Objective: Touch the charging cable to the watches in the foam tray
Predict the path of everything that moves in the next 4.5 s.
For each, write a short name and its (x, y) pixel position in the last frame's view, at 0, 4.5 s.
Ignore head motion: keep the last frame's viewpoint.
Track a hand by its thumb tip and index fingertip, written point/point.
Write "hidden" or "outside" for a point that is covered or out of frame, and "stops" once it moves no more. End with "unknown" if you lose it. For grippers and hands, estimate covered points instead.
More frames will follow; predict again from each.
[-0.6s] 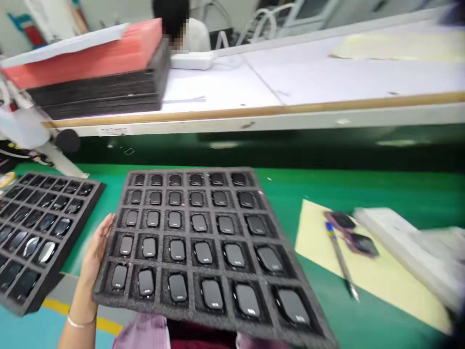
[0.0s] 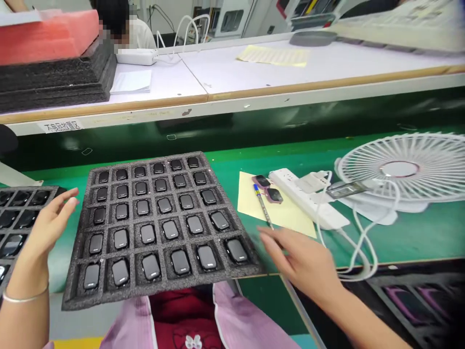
left hand: (78, 198)/(77, 193) (119, 188)/(120, 189)

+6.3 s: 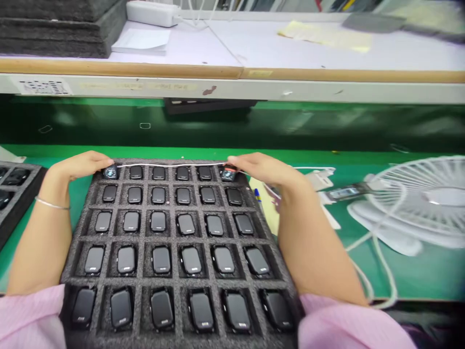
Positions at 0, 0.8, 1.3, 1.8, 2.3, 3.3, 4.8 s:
white charging cable: (193, 165) (193, 163) (182, 171) (191, 174) (185, 165) (188, 165) hidden
white charging cable: (267, 189) (270, 193) (202, 176) (210, 177) (212, 178) (202, 166) (199, 165)
black smartwatch: (205, 173) (205, 173) (205, 173) (205, 173) (205, 173) (202, 173) (191, 162)
right hand: (224, 161)/(226, 174) (225, 164)/(222, 172) (204, 174)/(199, 176) (211, 179)/(208, 180) (205, 180)/(201, 173) (203, 165)/(200, 172) (197, 161)/(199, 168)

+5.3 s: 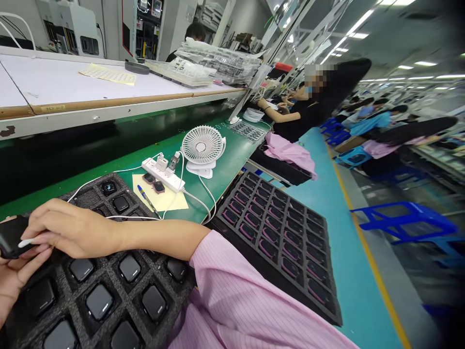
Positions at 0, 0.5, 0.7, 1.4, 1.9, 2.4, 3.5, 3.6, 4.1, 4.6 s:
white charging cable: hidden (89, 184) (86, 188) (60, 206) (36, 220) (27, 228) (20, 229) (18, 231) (28, 218) (44, 212)
white charging cable: (127, 217) (132, 220) (63, 223) (72, 210) (70, 214) (77, 217) hidden hidden hidden (50, 224)
black smartwatch: (13, 236) (5, 241) (18, 243) (17, 250) (7, 255) (11, 253) outside outside (4, 258) (15, 255)
right hand: (31, 240)/(27, 248) (38, 248)/(33, 258) (46, 235)/(56, 221) (59, 224)/(69, 215) (66, 212)/(64, 215) (74, 222)/(66, 218) (54, 210)/(66, 218) (55, 211)/(66, 218) (57, 195)/(54, 199) outside/(29, 252)

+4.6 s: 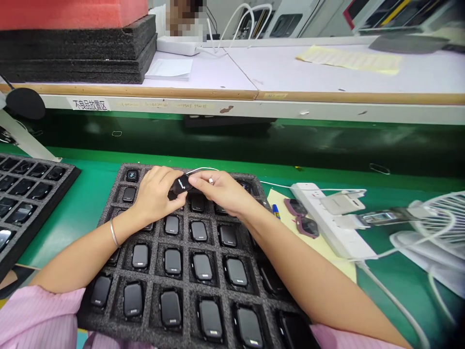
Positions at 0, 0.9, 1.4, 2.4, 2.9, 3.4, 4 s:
white charging cable: (203, 169) (204, 167) (179, 167) (170, 168) (164, 170) (165, 170) (219, 185)
white charging cable: (211, 180) (244, 174) (211, 177) (209, 191) hidden hidden hidden
black smartwatch: (180, 185) (220, 180) (220, 184) stops
left hand: (182, 188)/(183, 176) (153, 181)/(157, 172) (153, 168)/(154, 171) (153, 165)/(155, 175) (156, 168)/(151, 179) (156, 171)/(152, 176) (133, 188)/(131, 191)
right hand: (182, 177)/(183, 188) (225, 173)/(223, 180) (212, 180)/(206, 180) (174, 171)/(172, 176) (168, 174)/(160, 177) (171, 172)/(169, 177) (170, 171)/(170, 181)

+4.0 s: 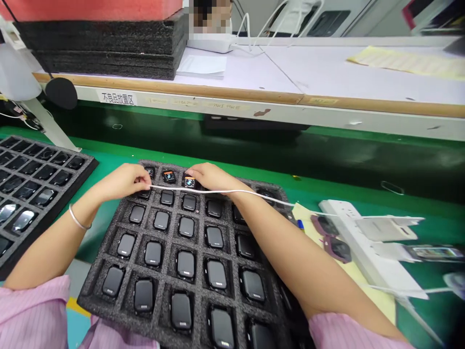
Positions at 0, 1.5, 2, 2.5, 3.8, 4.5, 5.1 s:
white charging cable: (243, 191) (257, 203) (246, 200) (237, 198) (233, 194) (267, 189) (260, 190)
white charging cable: hidden (387, 313) (387, 303) (241, 216) (239, 205) (242, 204) (218, 212)
left hand: (150, 185)/(147, 187) (152, 184)/(137, 189) unknown
right hand: (187, 171)/(186, 181) (272, 220)/(262, 214) (271, 209)/(272, 221) (241, 217)/(232, 212) (234, 201)/(237, 215) (246, 202)/(235, 202) (214, 212)/(208, 203)

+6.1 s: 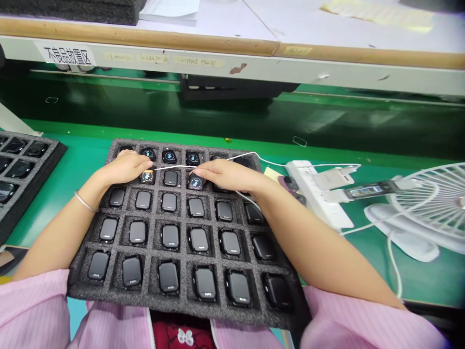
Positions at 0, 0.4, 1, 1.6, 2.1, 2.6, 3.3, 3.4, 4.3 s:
white charging cable: (234, 158) (213, 163) (210, 159) (206, 153) (213, 153) (211, 158) (222, 145) stops
white charging cable: (248, 199) (279, 203) (228, 160) (280, 203) (252, 202) (257, 175) hidden hidden (281, 208)
left hand: (152, 163)/(140, 173) (152, 164)/(141, 173) (152, 162)/(148, 172) (152, 159)/(145, 170) (152, 159)/(143, 171) (154, 164)/(140, 173) (173, 181)/(170, 183) (171, 183)/(169, 185) (179, 167)/(161, 173)
right hand: (191, 172)/(199, 184) (226, 163)/(223, 164) (217, 162)/(221, 161) (232, 167)/(214, 159) (213, 163)/(218, 162) (219, 158)/(221, 161) (217, 149)/(215, 159) (218, 149)/(215, 159) (229, 161)/(227, 167)

